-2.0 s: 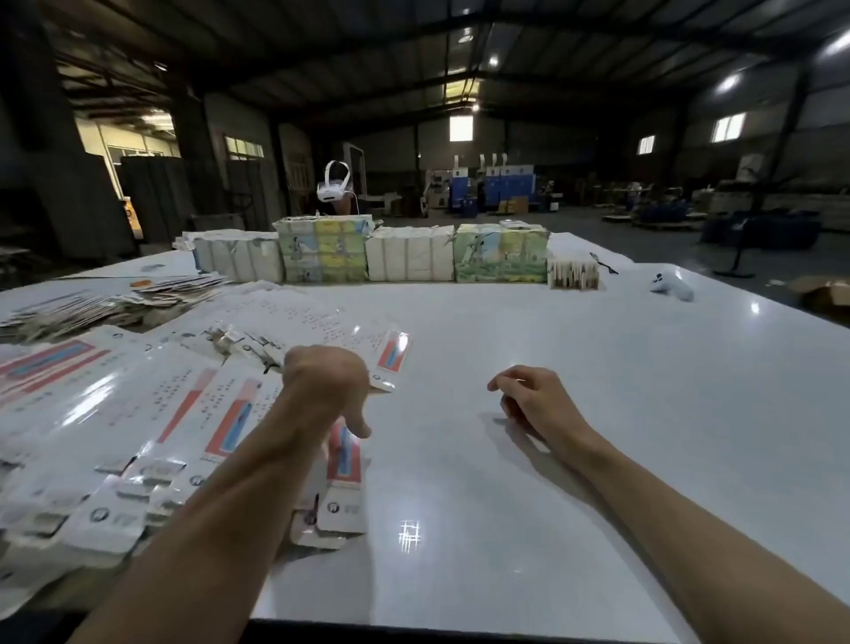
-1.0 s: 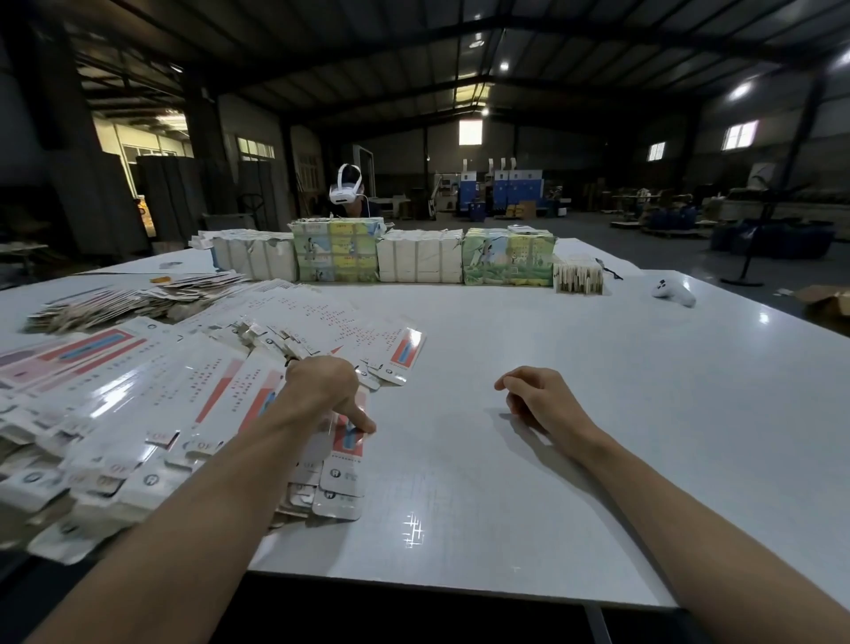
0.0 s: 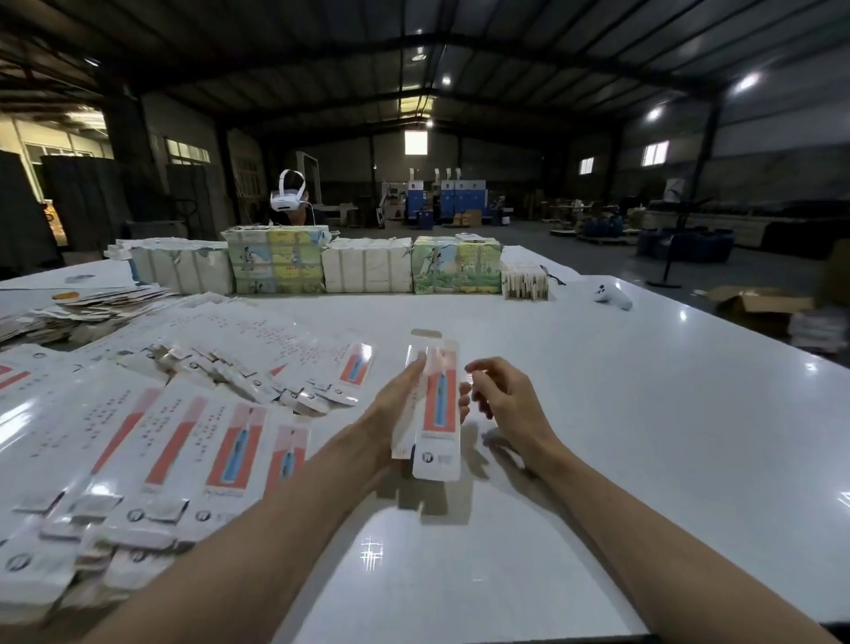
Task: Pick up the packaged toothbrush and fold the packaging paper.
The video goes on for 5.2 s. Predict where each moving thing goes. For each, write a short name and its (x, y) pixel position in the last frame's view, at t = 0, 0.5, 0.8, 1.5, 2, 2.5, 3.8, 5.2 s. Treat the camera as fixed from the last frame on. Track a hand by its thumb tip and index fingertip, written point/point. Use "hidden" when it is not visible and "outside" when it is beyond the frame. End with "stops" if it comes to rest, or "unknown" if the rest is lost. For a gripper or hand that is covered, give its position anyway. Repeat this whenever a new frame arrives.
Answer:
white and pink toothbrush box: (434, 405) (440, 420) (442, 420) (424, 404) (450, 414) (438, 432) (445, 438) (445, 394)
left hand: (429, 358)/(450, 381) (428, 359)/(453, 385) (429, 360)/(454, 390) (424, 356)/(453, 385) (433, 354)/(441, 341) (477, 414)/(439, 354) (489, 428)/(455, 341) (433, 351)/(427, 350)
right hand: (478, 375)/(467, 374) (453, 349)/(450, 345) (463, 352)/(462, 355) (452, 355)/(462, 336) (462, 347)/(459, 332) (455, 359)/(453, 358) (481, 355)/(466, 351) (425, 424)/(444, 377)

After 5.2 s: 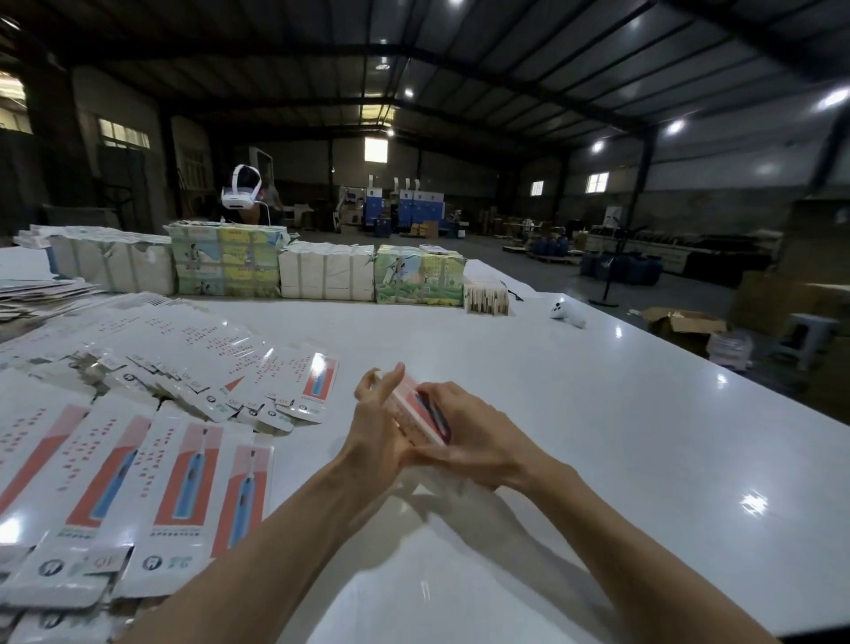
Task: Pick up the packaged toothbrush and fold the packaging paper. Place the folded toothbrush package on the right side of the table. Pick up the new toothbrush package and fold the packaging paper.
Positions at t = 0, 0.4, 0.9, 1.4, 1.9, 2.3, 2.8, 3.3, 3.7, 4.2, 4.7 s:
white and pink toothbrush box: (420, 413) (598, 455) (787, 487) (739, 456) stops
white and pink toothbrush box: (182, 489) (182, 489) (182, 489) (182, 489) (182, 489) (182, 489) (187, 517) (227, 434) (424, 437) (424, 447) (427, 452)
left hand: (408, 368)/(399, 365) (452, 443)/(475, 447) (454, 451)/(477, 460) (446, 449)/(473, 456) (387, 434)/(368, 443) (276, 470)/(194, 448) (226, 465)/(172, 427) (254, 373)/(231, 388) (413, 378)/(434, 399) (397, 380)/(427, 414) (402, 375)/(446, 414)
right hand: (399, 445)/(417, 394) (578, 466)/(580, 411) (779, 495)/(768, 450) (513, 408)/(507, 407) (467, 429)/(455, 437) (467, 429)/(455, 440) (467, 433)/(456, 445) (464, 434)/(453, 445) (465, 435)/(454, 445) (433, 366)/(428, 356) (438, 377)/(441, 383)

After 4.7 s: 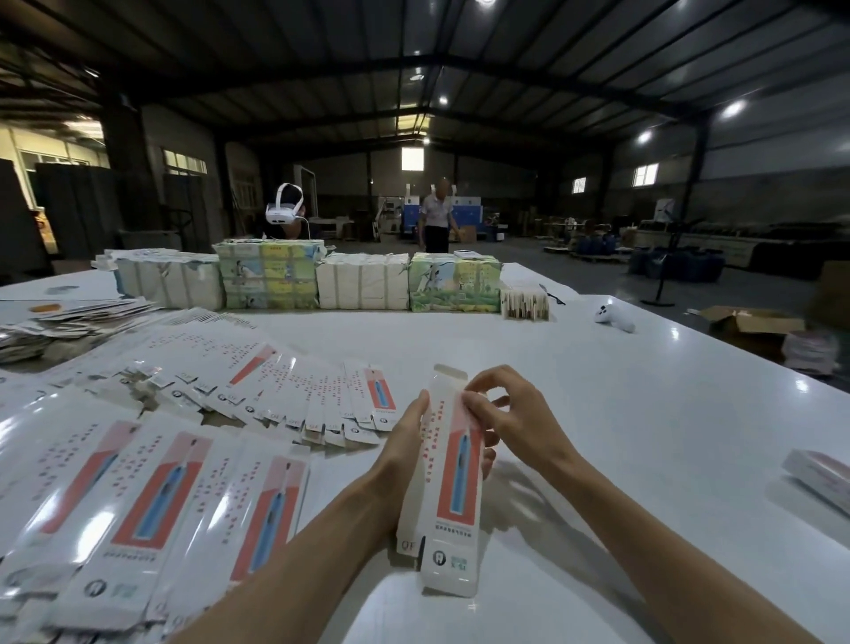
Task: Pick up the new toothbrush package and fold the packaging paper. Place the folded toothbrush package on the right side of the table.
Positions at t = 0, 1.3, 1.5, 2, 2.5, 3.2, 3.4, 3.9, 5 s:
white and pink toothbrush box: (450, 478) (439, 472) (447, 474) (444, 489) (446, 494) (450, 499) (448, 499) (435, 497) (584, 477)
left hand: (430, 389)/(477, 430) (427, 378)/(434, 364) (473, 393)/(459, 378) (496, 446)/(455, 387) (502, 454)/(463, 385) (504, 464)/(469, 382) (506, 463)/(472, 380) (494, 449)/(453, 387) (486, 419)/(473, 402)
right hand: (468, 391)/(472, 397) (464, 382)/(464, 365) (467, 383)/(466, 372) (491, 375)/(482, 373) (496, 378)/(479, 383) (495, 382)/(484, 390) (496, 385)/(483, 392) (472, 400)/(467, 390) (571, 470)/(582, 435)

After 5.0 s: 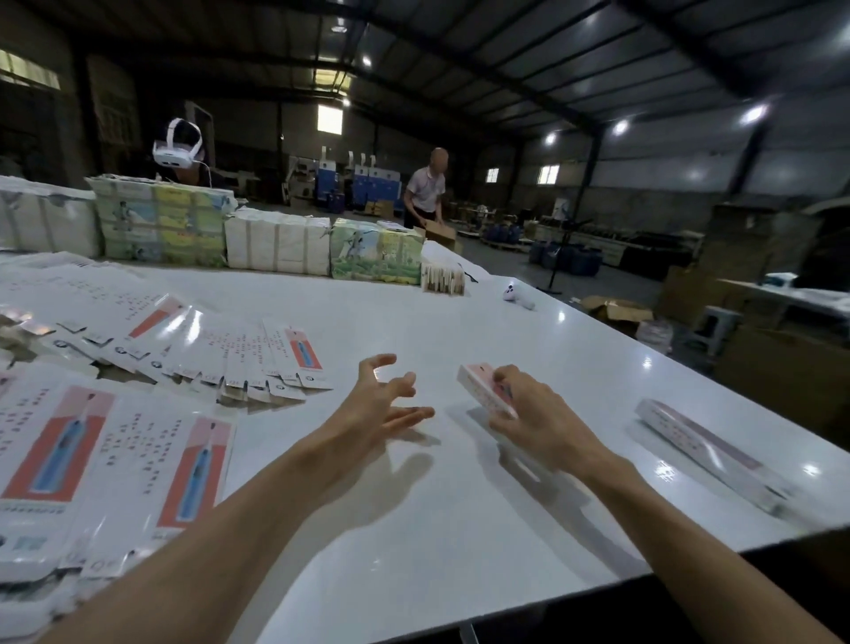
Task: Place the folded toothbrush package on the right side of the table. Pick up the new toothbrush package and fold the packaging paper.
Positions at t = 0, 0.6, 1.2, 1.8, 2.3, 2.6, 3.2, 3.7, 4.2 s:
white and pink toothbrush box: (505, 406) (698, 457) (671, 422) stops
white and pink toothbrush box: (303, 353) (303, 353) (303, 353) (306, 358) (293, 349) (359, 364) (394, 422) (389, 421) (375, 399)
left hand: (416, 371)/(402, 359) (418, 398)/(433, 394) (399, 394)/(418, 387) (319, 331)/(273, 350) (302, 338)/(281, 344) (362, 352)/(361, 349) (408, 382)/(401, 396) (382, 351)/(413, 385) (376, 342)/(407, 378)
right hand: (484, 416)/(494, 387) (666, 443)/(660, 412) (415, 374)/(412, 383) (413, 387)/(405, 393) (412, 387)/(402, 393) (416, 382)/(404, 387) (403, 358)/(395, 354) (408, 343)/(407, 357) (404, 340)/(407, 328)

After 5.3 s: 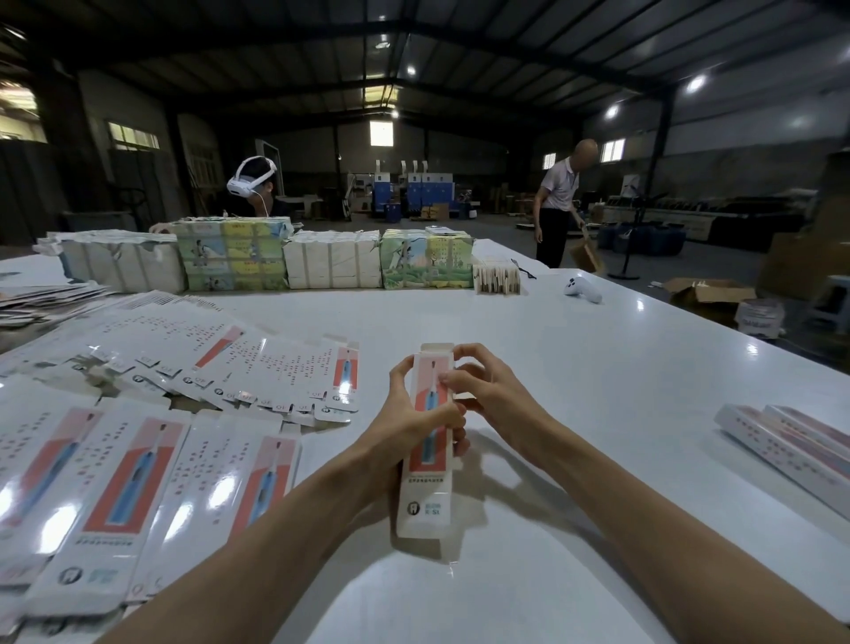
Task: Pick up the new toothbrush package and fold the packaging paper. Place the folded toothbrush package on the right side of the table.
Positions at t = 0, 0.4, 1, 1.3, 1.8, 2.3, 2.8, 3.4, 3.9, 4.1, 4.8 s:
white and pink toothbrush box: (429, 441) (429, 450) (429, 450) (428, 453) (430, 455) (419, 449) (432, 445) (476, 412) (773, 472) (803, 484) (741, 453)
left hand: (466, 417)/(424, 356) (476, 427)/(444, 362) (477, 428)/(442, 359) (478, 434)/(445, 349) (479, 434)/(453, 353) (468, 423)/(431, 356) (458, 387)/(423, 362) (444, 377)/(458, 393) (472, 426)/(494, 426) (472, 426)/(494, 427) (437, 396)/(442, 395)
right hand: (440, 365)/(443, 361) (470, 359)/(455, 359) (466, 354)/(453, 357) (471, 355)/(458, 361) (473, 360)/(458, 366) (446, 373)/(446, 360) (445, 372)/(444, 361) (484, 427)/(489, 408) (743, 462)/(734, 419) (751, 467)/(744, 418) (461, 399)/(462, 407)

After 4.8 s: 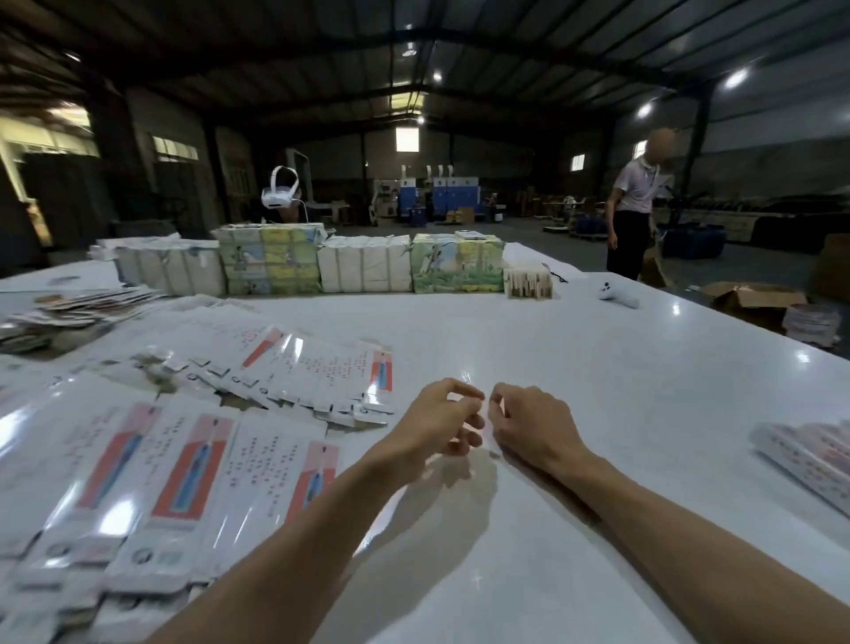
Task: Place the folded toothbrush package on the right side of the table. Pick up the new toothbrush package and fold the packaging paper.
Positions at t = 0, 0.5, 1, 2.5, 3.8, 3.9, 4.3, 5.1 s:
white and pink toothbrush box: (307, 487) (296, 525) (298, 459) (467, 450) (476, 433) (476, 432) (473, 447) (505, 468)
left hand: (475, 401)/(480, 400) (342, 484)/(276, 449) (328, 394)/(320, 407) (469, 361)/(504, 406) (449, 355)/(447, 345) (465, 355)/(467, 345) (517, 411)/(466, 358) (503, 397)/(473, 387)
right hand: (498, 404)/(498, 412) (499, 407)/(492, 413) (501, 409)/(490, 415) (488, 364)/(484, 377) (490, 363)/(498, 349) (495, 360)/(496, 349) (489, 370)/(482, 359) (490, 382)/(480, 387)

